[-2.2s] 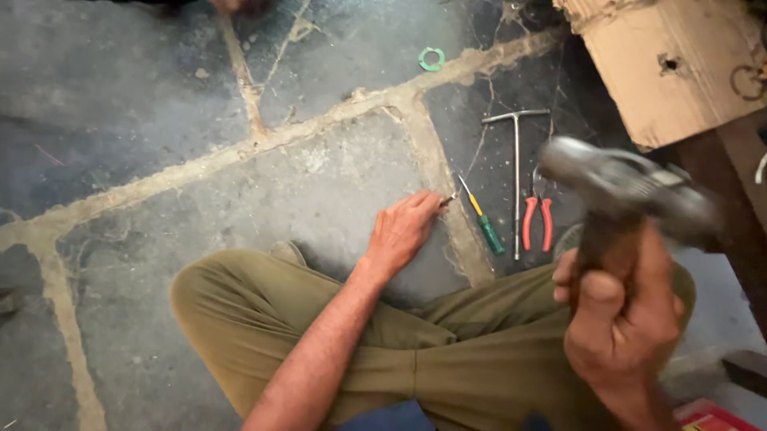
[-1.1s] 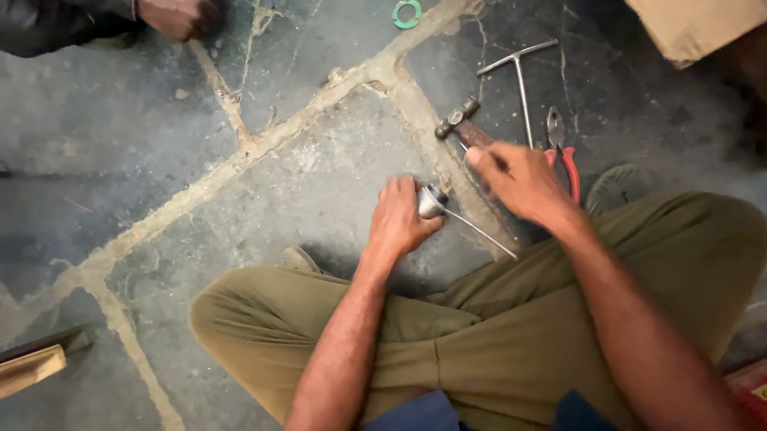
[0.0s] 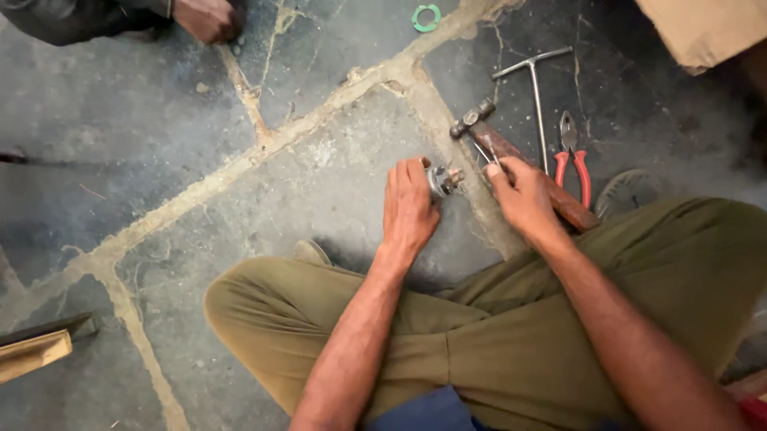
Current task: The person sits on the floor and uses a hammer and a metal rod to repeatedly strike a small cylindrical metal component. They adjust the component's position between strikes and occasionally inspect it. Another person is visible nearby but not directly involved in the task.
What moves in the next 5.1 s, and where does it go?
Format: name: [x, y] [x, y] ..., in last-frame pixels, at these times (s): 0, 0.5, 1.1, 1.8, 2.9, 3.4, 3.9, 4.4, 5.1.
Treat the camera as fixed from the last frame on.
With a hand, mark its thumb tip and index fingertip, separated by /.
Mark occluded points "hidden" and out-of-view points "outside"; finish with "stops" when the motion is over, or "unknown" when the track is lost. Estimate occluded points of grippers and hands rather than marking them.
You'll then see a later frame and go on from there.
wooden-handled ball-peen hammer: [513, 162] [513, 162] [513, 162] [513, 162] [501, 168] [592, 212] [570, 208] [526, 224] [508, 153]
thin metal rod: [494, 159] [497, 167] [506, 166] [465, 201] [445, 189] [465, 193] [469, 194] [457, 197] [447, 183]
small cylindrical metal component: [436, 182] [436, 194] [434, 221] [435, 231] [447, 210] [456, 208] [457, 207] [450, 205] [438, 209]
left hand: [428, 198]/[427, 162] [452, 221]/[430, 179] [446, 248]/[423, 201] [448, 259]/[429, 211] [439, 202]/[441, 195] [457, 205]/[456, 193] [456, 205]/[456, 194] [452, 207]/[452, 196] [446, 215]/[432, 182]
right hand: [491, 167]/[489, 171] [504, 180]/[505, 165] [493, 170]/[500, 162] [455, 208]/[462, 200] [481, 175]/[495, 148] [579, 238]/[601, 178] [550, 240]/[547, 199] [529, 245]/[530, 201] [489, 163]/[499, 120]

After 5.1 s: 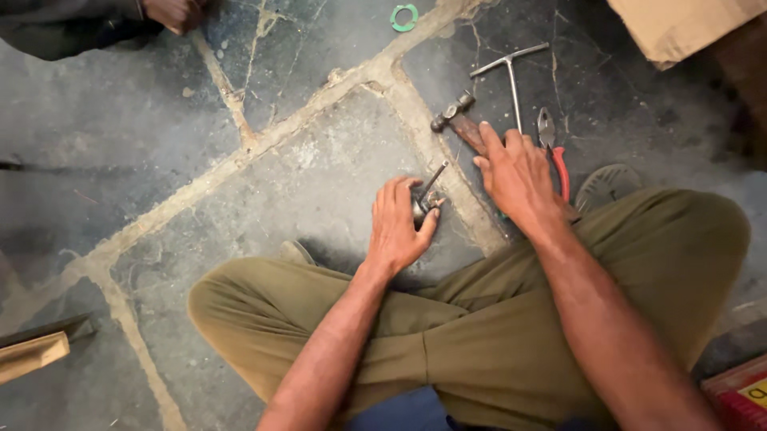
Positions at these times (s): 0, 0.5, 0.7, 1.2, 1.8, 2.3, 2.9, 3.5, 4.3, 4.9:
thin metal rod: [431, 182] [447, 196] [446, 198] [433, 213] [431, 219] [430, 213] [431, 215] [436, 214] [442, 226] [467, 192]
small cylindrical metal component: [423, 208] [415, 212] [413, 205] [414, 215] [414, 223] [412, 215] [418, 216] [418, 217] [420, 222] [409, 213]
left hand: [432, 214]/[416, 182] [429, 230]/[409, 198] [418, 216]/[402, 187] [409, 233]/[402, 207] [409, 240]/[406, 206] [409, 233]/[407, 199] [422, 237]/[412, 203] [423, 234]/[417, 208] [427, 243]/[418, 203] [426, 236]/[407, 195]
right hand: [474, 161]/[482, 118] [429, 195]/[438, 194] [432, 201]/[434, 195] [433, 221]/[445, 211] [433, 225]/[452, 215] [429, 217]/[448, 208] [432, 220]/[452, 212] [436, 219]/[457, 211] [446, 238]/[462, 235] [464, 203]/[462, 182]

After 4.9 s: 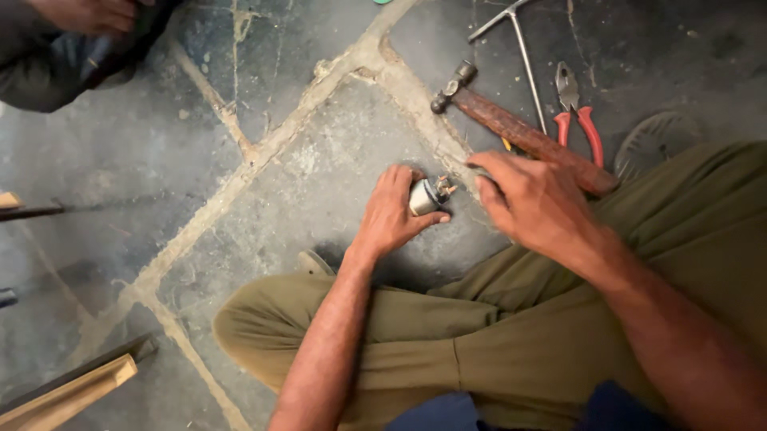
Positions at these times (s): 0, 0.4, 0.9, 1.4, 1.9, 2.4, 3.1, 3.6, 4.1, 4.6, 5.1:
wooden-handled ball-peen hammer: [515, 132] [515, 132] [515, 132] [515, 132] [510, 114] [555, 169] [542, 230] [548, 217] [545, 201] [513, 102] [510, 121]
thin metal rod: [482, 171] [443, 198] [446, 187] [448, 177] [451, 168] [460, 176] [465, 175] [461, 172] [455, 168] [448, 181] [441, 195]
small cylindrical metal component: [425, 198] [424, 199] [427, 194] [435, 189] [444, 185] [452, 189] [454, 192] [449, 192] [450, 195] [446, 194] [414, 176]
left hand: [447, 220]/[420, 178] [445, 219]/[422, 177] [442, 213]/[428, 172] [435, 186]/[435, 169] [441, 181]/[444, 175] [448, 191]/[451, 181] [451, 192]/[452, 176] [448, 188]/[449, 176] [448, 187]/[444, 181] [440, 207]/[431, 179] [430, 175]/[396, 157]
right hand: [480, 184]/[475, 161] [457, 212]/[449, 193] [446, 215]/[454, 206] [435, 176]/[438, 173] [491, 132]/[501, 75] [552, 197]/[565, 138] [551, 235]/[555, 175] [546, 234]/[546, 172] [534, 217]/[527, 162] [501, 117]/[502, 69] [445, 207]/[460, 208]

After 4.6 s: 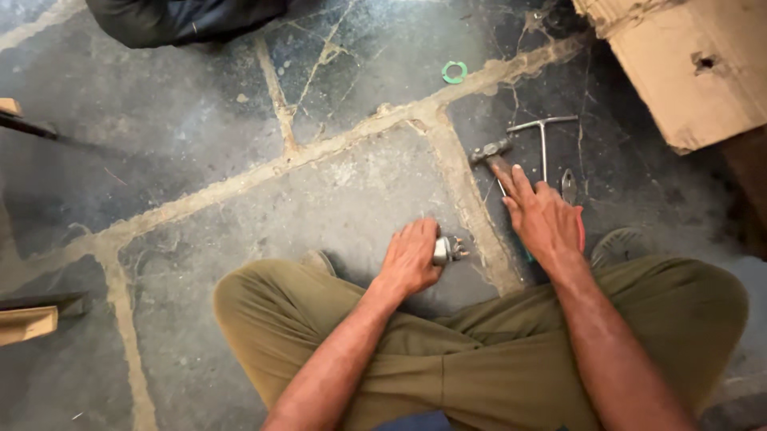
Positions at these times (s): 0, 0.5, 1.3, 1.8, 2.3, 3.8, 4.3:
thin metal rod: [454, 238] [445, 247] [459, 217] [522, 204] [525, 202] hidden [450, 211]
small cylindrical metal component: [443, 250] [425, 226] [437, 227] [426, 243] [432, 253] [433, 228] [446, 223]
left hand: [434, 260]/[434, 234] [438, 229]/[416, 204] [439, 237]/[430, 213] [439, 274]/[445, 241] [442, 284]/[454, 246] [444, 234]/[443, 205] [446, 219]/[449, 213]
right hand: [505, 202]/[516, 168] [447, 258]/[456, 263] [470, 239]/[471, 229] [523, 211]/[530, 201] [524, 206]/[527, 196] [451, 226]/[453, 219] [492, 211]/[512, 180]

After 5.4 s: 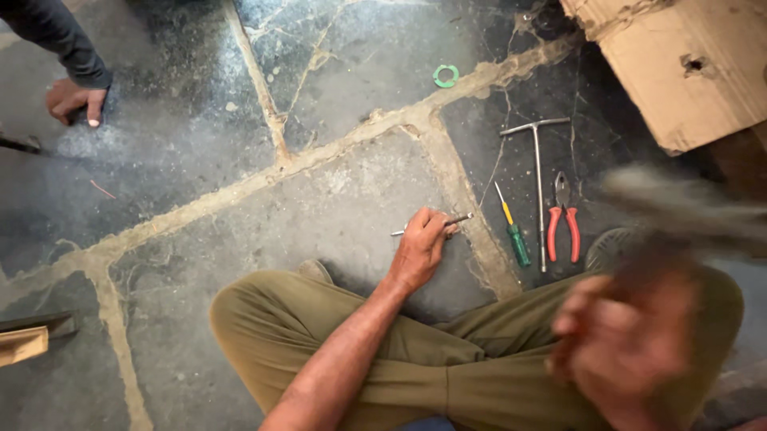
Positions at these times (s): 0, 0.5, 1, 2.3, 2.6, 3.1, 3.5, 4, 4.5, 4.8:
wooden-handled ball-peen hammer: [641, 273] [601, 262] [538, 264] [504, 199] [511, 199] [516, 199] [521, 200] [518, 201] [516, 192] [534, 182]
thin metal rod: [455, 220] [456, 219] [455, 219] [454, 256] [420, 266] [317, 296] [330, 302] [384, 244] [450, 212] [439, 174]
small cylindrical metal component: [447, 230] [447, 229] [446, 231] [422, 233] [412, 210] [390, 238] [400, 243] [406, 216] [431, 217] [430, 208]
left hand: [448, 230]/[451, 226] [449, 228]/[448, 223] [446, 229]/[447, 224] [430, 243]/[419, 220] [438, 219]/[409, 196] [385, 267]/[381, 208] [401, 275]/[396, 214] [430, 229]/[418, 198] [425, 233]/[430, 205] [426, 223]/[426, 197]
right hand: [554, 286]/[571, 235] [528, 282]/[532, 240] [523, 276]/[522, 240] [494, 204]/[510, 176] [503, 207]/[522, 181] [508, 212]/[524, 185] [510, 213]/[526, 188] [506, 214]/[524, 189] [509, 195]/[518, 186] [521, 189]/[519, 196]

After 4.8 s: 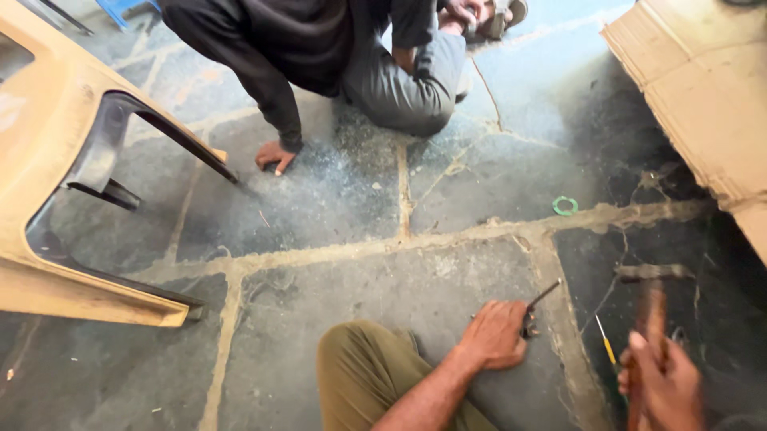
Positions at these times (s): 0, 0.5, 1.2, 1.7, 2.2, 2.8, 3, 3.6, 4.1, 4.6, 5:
wooden-handled ball-peen hammer: [650, 335] [639, 355] [716, 376] [632, 372] outside outside [650, 406] [720, 402] [645, 399] [621, 364] [642, 376]
thin metal rod: [543, 295] [543, 307] [556, 325] [560, 325] [551, 334] [555, 333] [553, 337] [549, 334] [546, 323] [528, 303] [536, 327]
left hand: [518, 337]/[524, 312] [539, 322]/[534, 316] [547, 334]/[537, 328] [549, 334]/[537, 327] [543, 342]/[536, 333] [542, 341]/[537, 331] [542, 343]/[537, 333] [538, 341]/[534, 331] [538, 334]/[534, 327] [516, 304]/[525, 313] [532, 333]/[529, 323]
right hand: [633, 338]/[629, 345] [626, 372]/[638, 363] [669, 372]/[705, 329] [604, 378]/[627, 337] outside outside/[728, 414] [632, 409]/[649, 369] outside/[717, 399] [623, 401]/[631, 367] [606, 354]/[615, 334] [630, 385]/[652, 345]

